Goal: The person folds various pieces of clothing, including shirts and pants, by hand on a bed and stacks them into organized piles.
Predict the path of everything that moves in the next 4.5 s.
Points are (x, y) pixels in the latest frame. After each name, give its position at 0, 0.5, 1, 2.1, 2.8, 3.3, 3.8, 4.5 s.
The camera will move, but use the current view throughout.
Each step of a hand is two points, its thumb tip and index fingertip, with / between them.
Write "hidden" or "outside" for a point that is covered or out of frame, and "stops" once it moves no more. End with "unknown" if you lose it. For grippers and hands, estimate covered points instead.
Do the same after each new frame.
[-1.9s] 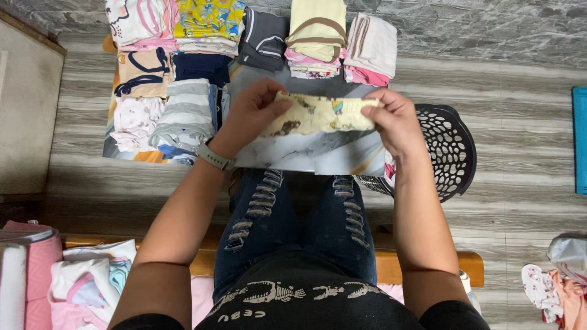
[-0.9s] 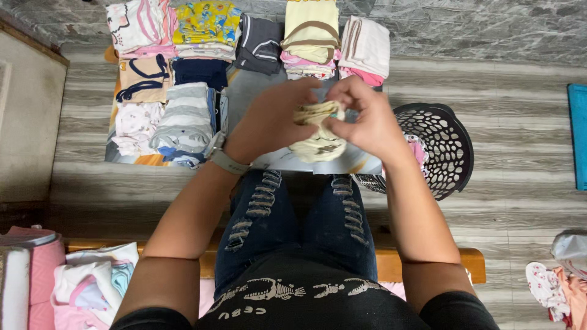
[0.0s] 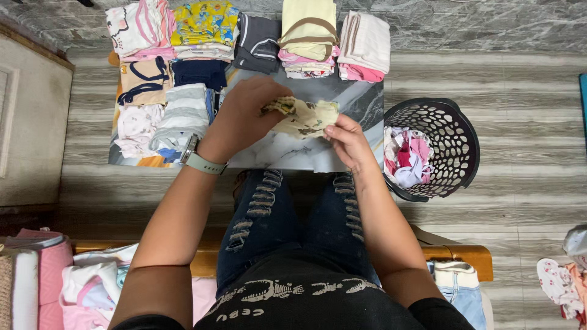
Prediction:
pale yellow bear-print shorts: (305, 117) (302, 116) (299, 131) (297, 130) stops
pale yellow bear-print top: hidden hidden hidden hidden hidden hidden (153, 88) (126, 62)
peach top with navy trim: (144, 81) (144, 81) (144, 81) (144, 81) (144, 81) (136, 83) (106, 80) (86, 85)
left hand: (285, 114)/(288, 97) (278, 111)/(271, 92) (274, 126)/(271, 122) (289, 121)/(291, 111) (157, 84)/(158, 74) (130, 92)/(125, 90) (90, 87)/(97, 82) (66, 90)/(76, 85)
right hand: (328, 128)/(324, 119) (339, 125)/(342, 118) (328, 114)/(333, 103) (308, 127)/(307, 113) (201, 73)/(200, 58) (139, 77)/(141, 66) (161, 82)/(163, 77) (139, 66)/(146, 56)

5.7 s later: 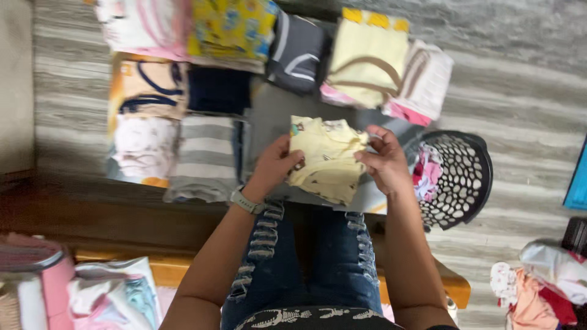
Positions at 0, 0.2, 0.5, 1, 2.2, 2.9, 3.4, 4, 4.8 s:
pale yellow bear-print shorts: hidden hidden (352, 171) (364, 171) (387, 182) (374, 172) (371, 173) (386, 181) (321, 163)
pale yellow bear-print top: (327, 159) (336, 170) (321, 163) (335, 172) (318, 171) (318, 171) (318, 171) (323, 173) (310, 184)
left hand: (302, 153)/(306, 141) (307, 162)/(301, 143) (333, 173)/(329, 153) (320, 177)/(318, 156) (362, 205)/(366, 196) (366, 177)/(363, 159) (364, 180)/(369, 163) (316, 158)/(313, 145) (302, 170)/(298, 155)
right hand: (358, 154)/(368, 129) (367, 166)/(381, 144) (352, 178)/(376, 169) (379, 173)/(386, 171) (392, 212)/(397, 204) (395, 186)/(415, 177) (389, 180)/(396, 159) (391, 191)/(395, 177) (328, 169)/(335, 158)

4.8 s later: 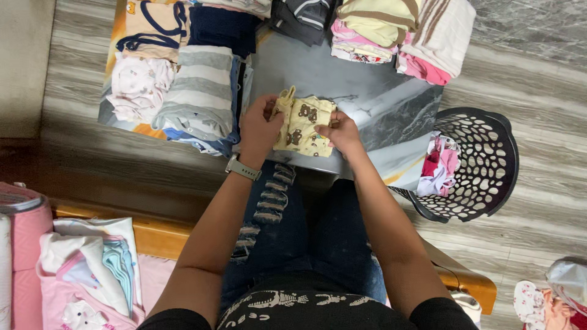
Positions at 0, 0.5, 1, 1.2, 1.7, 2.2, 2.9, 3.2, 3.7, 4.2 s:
pale yellow bear-print top: (283, 117) (303, 121) (305, 122) (305, 128) (318, 113) outside outside outside outside hidden
left hand: (282, 115)/(278, 99) (326, 133)/(321, 114) (324, 161)/(328, 138) (304, 152)/(304, 139) (307, 119)/(310, 108) outside outside outside (396, 88)/(404, 84) (448, 173)/(454, 170)
right hand: (315, 127)/(324, 118) (340, 108)/(329, 116) (316, 125)/(340, 112) (314, 127)/(332, 120) (327, 127)/(332, 120) outside outside outside/(323, 3) (390, 128)/(389, 126) (374, 172)/(376, 167)

